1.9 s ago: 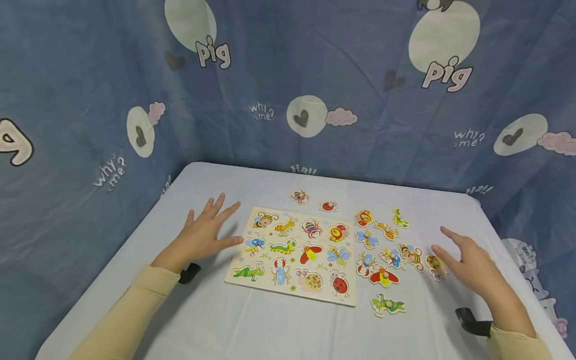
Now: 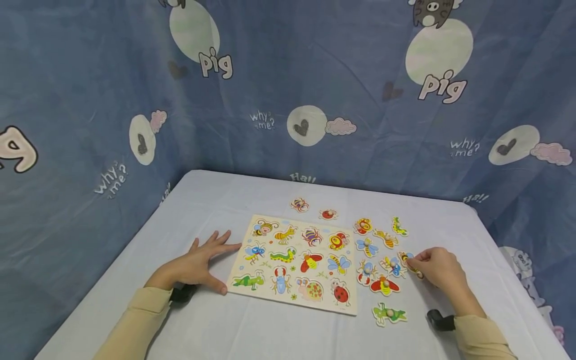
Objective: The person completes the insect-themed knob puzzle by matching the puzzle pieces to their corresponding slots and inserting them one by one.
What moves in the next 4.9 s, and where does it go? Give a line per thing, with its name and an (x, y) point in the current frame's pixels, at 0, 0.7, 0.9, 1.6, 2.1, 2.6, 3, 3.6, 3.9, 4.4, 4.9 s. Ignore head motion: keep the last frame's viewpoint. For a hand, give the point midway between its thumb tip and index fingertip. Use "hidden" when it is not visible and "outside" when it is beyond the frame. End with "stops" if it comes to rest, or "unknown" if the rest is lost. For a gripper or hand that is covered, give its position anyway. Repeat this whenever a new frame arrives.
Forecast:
bee puzzle piece: (409, 263) (410, 254) (408, 252) (386, 240) (362, 230) (333, 221) (312, 220) (284, 223) (271, 228) (262, 228) (260, 228)
right hand: (403, 265) (403, 259) (402, 256) (382, 244) (357, 233) (328, 225) (305, 224) (278, 226) (265, 229) (256, 230) (254, 230)

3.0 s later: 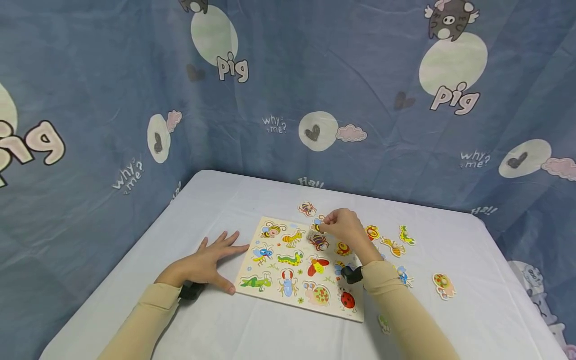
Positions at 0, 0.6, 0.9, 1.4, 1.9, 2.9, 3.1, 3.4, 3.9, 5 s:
bee puzzle piece: (320, 224) (293, 226) (280, 230) (270, 230) stops
right hand: (314, 227) (287, 229) (274, 231) (264, 232) (262, 231) (263, 231) (263, 231) (262, 231) (266, 230) (324, 222)

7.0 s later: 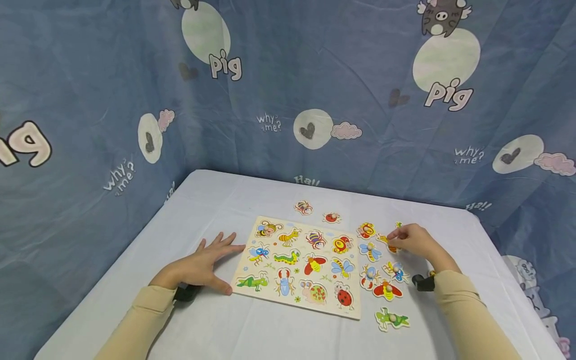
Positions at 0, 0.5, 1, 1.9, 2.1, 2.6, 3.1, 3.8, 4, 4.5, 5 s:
orange ant puzzle piece: (389, 243) (390, 243) (391, 244) (395, 247) (395, 247) (394, 246) (380, 240) (352, 233) (343, 231) (320, 231) (302, 233)
right hand: (378, 241) (379, 244) (381, 245) (384, 246) (385, 247) (383, 245) (373, 238) (344, 230) (335, 229) (312, 228) (295, 232)

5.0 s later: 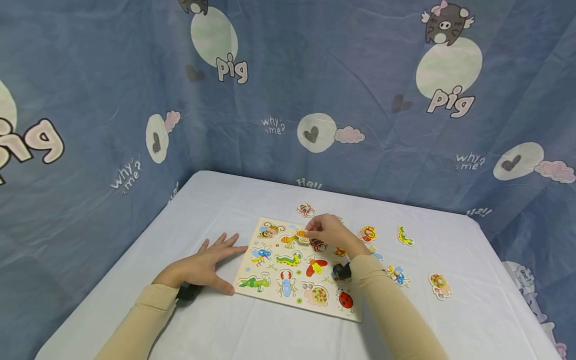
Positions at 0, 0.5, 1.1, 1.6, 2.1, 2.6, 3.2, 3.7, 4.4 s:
orange ant puzzle piece: (304, 235) (294, 238) stops
right hand: (297, 234) (288, 236) (282, 238) (282, 239) (282, 238) (283, 239) (284, 234) (289, 220) (295, 209)

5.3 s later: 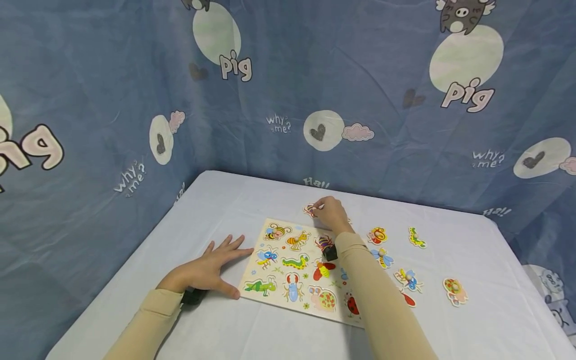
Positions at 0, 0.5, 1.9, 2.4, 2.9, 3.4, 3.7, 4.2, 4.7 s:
spider puzzle piece: (311, 210) (311, 210) (324, 218) (325, 223) (327, 234) (324, 244) stops
right hand: (305, 210) (304, 209) (316, 216) (317, 221) (320, 231) (317, 241) stops

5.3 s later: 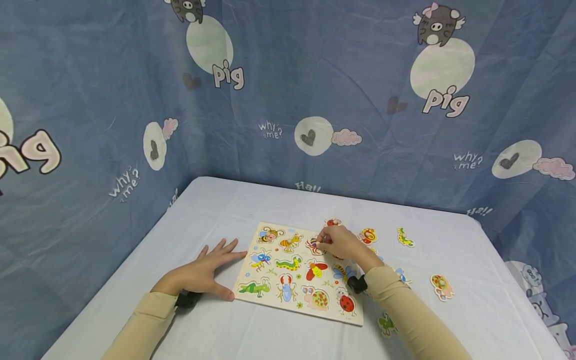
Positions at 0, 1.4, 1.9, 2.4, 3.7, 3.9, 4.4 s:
right hand: (309, 245) (309, 245) (308, 245) (310, 240) (353, 229) (356, 231) (356, 234)

